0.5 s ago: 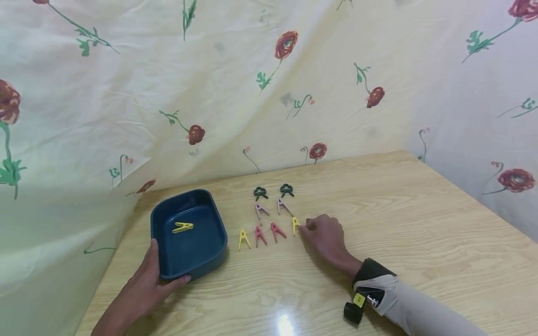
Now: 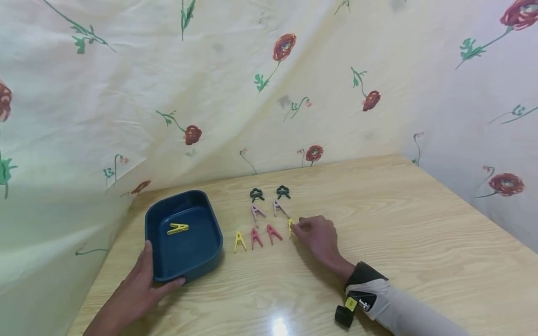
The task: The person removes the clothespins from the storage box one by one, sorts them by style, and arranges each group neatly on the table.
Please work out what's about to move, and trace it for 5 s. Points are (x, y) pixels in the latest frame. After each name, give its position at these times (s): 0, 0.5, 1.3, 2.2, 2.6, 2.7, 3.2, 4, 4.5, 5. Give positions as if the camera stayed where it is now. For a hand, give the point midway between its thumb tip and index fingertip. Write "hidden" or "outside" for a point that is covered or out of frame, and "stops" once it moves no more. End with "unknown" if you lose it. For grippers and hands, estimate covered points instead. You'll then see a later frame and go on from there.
right hand: (301, 225) (263, 219) (183, 229) (178, 235) (183, 231) (181, 229) (174, 228) (181, 233) (185, 229) (184, 225)

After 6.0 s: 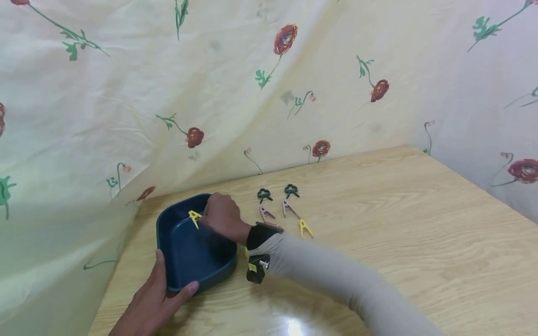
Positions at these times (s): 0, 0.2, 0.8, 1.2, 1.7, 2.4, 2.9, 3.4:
yellow clothespin: (195, 218) (203, 213) (236, 203) (265, 198) (314, 208) (328, 219) stops
right hand: (215, 222) (220, 219) (252, 211) (280, 205) (330, 216) (351, 225) (344, 226) (342, 201)

